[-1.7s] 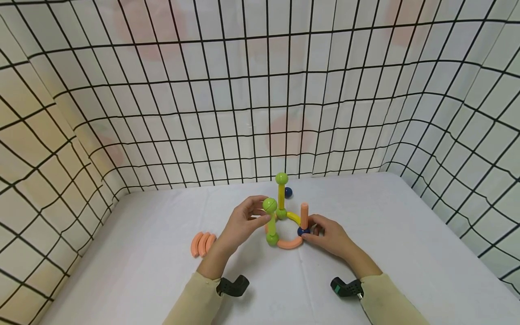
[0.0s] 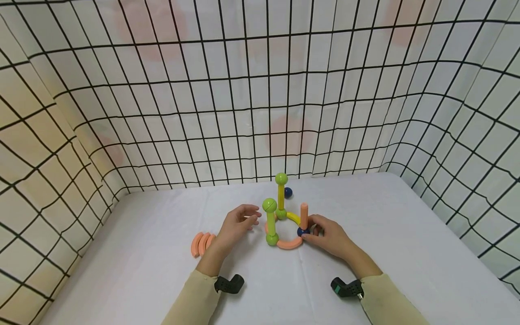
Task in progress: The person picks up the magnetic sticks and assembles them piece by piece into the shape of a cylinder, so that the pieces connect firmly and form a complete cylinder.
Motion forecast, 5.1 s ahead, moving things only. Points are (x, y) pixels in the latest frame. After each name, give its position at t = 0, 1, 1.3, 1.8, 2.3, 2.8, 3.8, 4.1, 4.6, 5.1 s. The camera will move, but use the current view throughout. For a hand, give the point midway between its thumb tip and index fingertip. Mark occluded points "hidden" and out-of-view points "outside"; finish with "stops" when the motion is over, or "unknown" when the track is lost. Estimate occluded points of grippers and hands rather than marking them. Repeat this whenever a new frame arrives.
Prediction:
left hand: (261, 212) (262, 215) (269, 209) (281, 204) (281, 205) (280, 208) (275, 207) (264, 207) (247, 215) (227, 218)

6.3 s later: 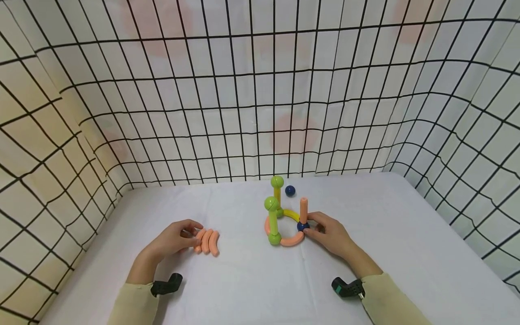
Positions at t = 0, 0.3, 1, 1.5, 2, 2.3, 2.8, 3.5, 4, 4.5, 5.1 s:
curved peach magnetic stick: (198, 239) (197, 239) (195, 236) (192, 230) (192, 220) (198, 215) (207, 209) (232, 201) (248, 199) (259, 195) (264, 191)
left hand: (207, 235) (206, 235) (205, 232) (200, 224) (198, 214) (203, 210) (211, 204) (235, 196) (253, 192) (263, 190) (268, 187)

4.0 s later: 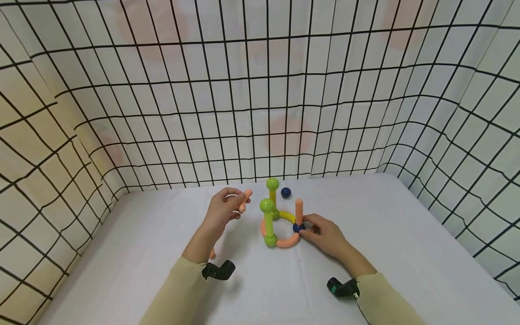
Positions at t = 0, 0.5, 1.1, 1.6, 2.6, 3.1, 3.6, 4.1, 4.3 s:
curved peach magnetic stick: (244, 200) (255, 197) (260, 193) stops
left hand: (248, 194) (259, 191) (264, 189) (265, 187) (263, 189) (255, 198) (260, 220) (270, 230) (274, 233)

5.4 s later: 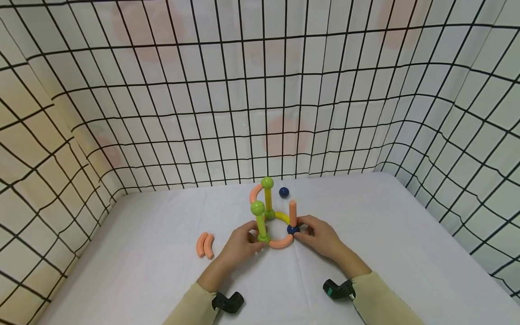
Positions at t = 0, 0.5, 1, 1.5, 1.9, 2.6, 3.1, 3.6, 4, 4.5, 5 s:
magnetic stick-and-ball frame: (275, 221) (271, 220) (267, 219) (266, 218) stops
curved peach magnetic stick: (254, 192) (252, 189) (252, 186) (252, 184) (254, 182) (258, 179) stops
left hand: (270, 237) (265, 233) (259, 229) (255, 225) stops
right hand: (297, 228) (293, 230) (289, 232) (286, 235) (285, 236) (282, 238) (280, 239) (288, 229) (294, 209) (291, 193) (287, 191)

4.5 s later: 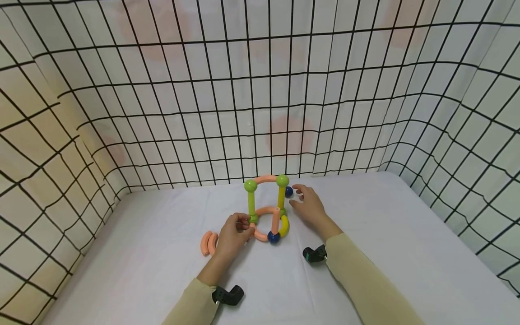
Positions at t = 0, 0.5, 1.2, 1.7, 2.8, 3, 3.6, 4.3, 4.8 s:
dark blue magnetic ball: (288, 191) (289, 191) (289, 197) (293, 199) (285, 200) (281, 203) (273, 206) stops
left hand: (256, 222) (256, 222) (256, 223) (256, 221) (273, 219) (275, 220) (280, 225) stops
right hand: (295, 193) (291, 190) (291, 196) (295, 196) (286, 198) (282, 201) (274, 204) stops

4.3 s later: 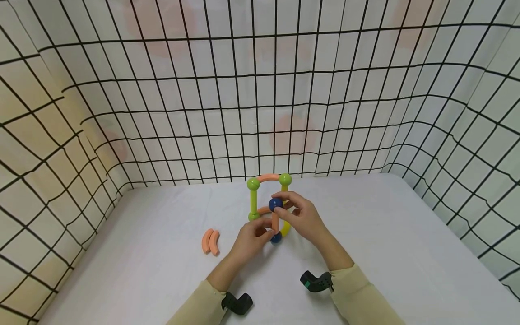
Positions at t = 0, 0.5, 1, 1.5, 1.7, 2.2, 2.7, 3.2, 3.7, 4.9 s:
left hand: (281, 226) (280, 226) (270, 220) (267, 218) (274, 223) (277, 229) (275, 230) (268, 221) (256, 214) (255, 215)
right hand: (278, 203) (279, 202) (285, 200) (281, 200) (278, 201) (277, 204) (278, 205) (290, 196) (293, 202) (289, 210)

